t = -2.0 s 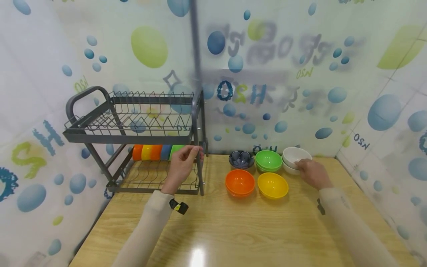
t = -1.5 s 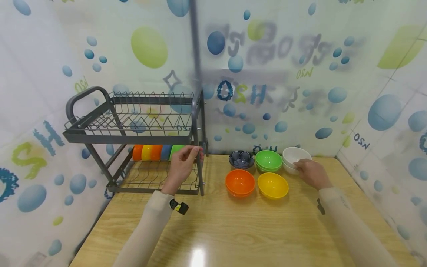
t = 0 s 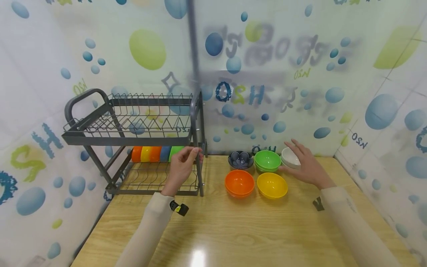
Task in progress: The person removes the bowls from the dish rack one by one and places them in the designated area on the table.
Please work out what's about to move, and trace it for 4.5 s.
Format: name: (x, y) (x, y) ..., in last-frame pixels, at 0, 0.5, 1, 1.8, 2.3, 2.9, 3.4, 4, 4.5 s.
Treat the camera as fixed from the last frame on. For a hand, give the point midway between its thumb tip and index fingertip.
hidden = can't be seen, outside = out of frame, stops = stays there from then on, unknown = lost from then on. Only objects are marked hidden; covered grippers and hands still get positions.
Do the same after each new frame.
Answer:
left hand: (196, 150) (196, 150) (196, 150) (190, 149) (176, 143) (171, 138) (174, 136) (171, 143) (170, 146)
right hand: (279, 155) (276, 150) (263, 147) (224, 142) (203, 141) (194, 143) stops

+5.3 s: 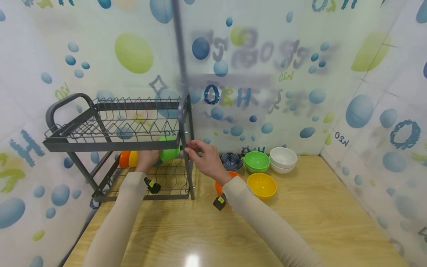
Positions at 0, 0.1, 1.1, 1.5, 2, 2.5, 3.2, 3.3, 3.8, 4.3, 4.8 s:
green bowl: (169, 151) (169, 150) (164, 154) (161, 161) (161, 170) (174, 178) (205, 183) (209, 183) (218, 186) (223, 178) (236, 155)
left hand: (154, 142) (154, 141) (152, 155) (148, 165) (147, 178) (161, 189) (190, 192) (194, 192) (204, 197) (206, 186) (179, 160)
right hand: (182, 148) (182, 148) (182, 148) (182, 148) (183, 150) (198, 158) (216, 195) (218, 199) (228, 198) (233, 191) (243, 171)

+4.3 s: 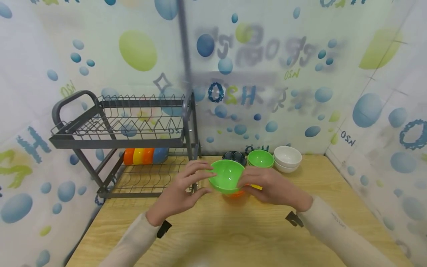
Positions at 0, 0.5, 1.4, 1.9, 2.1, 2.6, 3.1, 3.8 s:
green bowl: (227, 177) (240, 154) (257, 142) (257, 150) (258, 152) (260, 156) stops
left hand: (210, 184) (183, 158) (187, 152) stops
right hand: (237, 190) (247, 170) (257, 153) (257, 160) (257, 163) (258, 167) (257, 167) (252, 158)

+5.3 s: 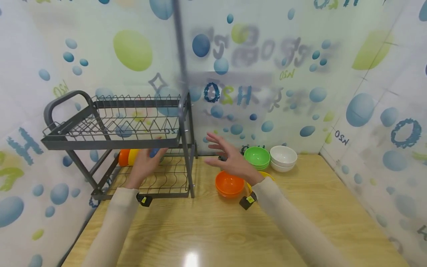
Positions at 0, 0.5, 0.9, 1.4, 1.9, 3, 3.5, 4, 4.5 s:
blue bowl: (155, 154) (155, 154) (155, 154) (158, 155) (158, 154) (161, 146) (159, 149) (159, 159) (159, 166)
left hand: (160, 142) (155, 142) (154, 145) (151, 148) (148, 150) (149, 144) (149, 152) (147, 164) (146, 174)
right hand: (202, 145) (185, 142) (180, 145) stops

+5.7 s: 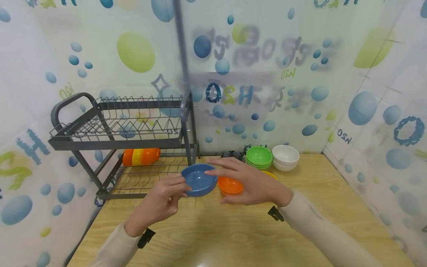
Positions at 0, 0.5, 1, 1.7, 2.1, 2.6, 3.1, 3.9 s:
blue bowl: (199, 180) (218, 185) (224, 182) (248, 163) (269, 155) (287, 158) (295, 172) (293, 183)
left hand: (184, 193) (204, 198) (212, 196) (189, 162) (181, 151) (187, 150) stops
right hand: (210, 188) (225, 199) (233, 199) (253, 182) (271, 171) (289, 174) (295, 188) (294, 198)

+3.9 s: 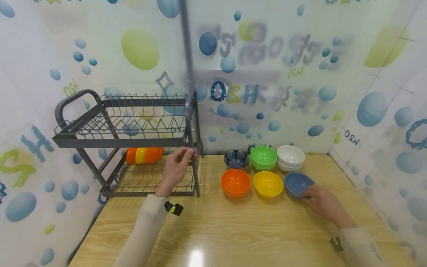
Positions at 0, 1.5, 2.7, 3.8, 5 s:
left hand: (191, 152) (191, 152) (188, 151) (149, 140) (144, 150)
right hand: (299, 200) (282, 180) (226, 155) (189, 141) (187, 145)

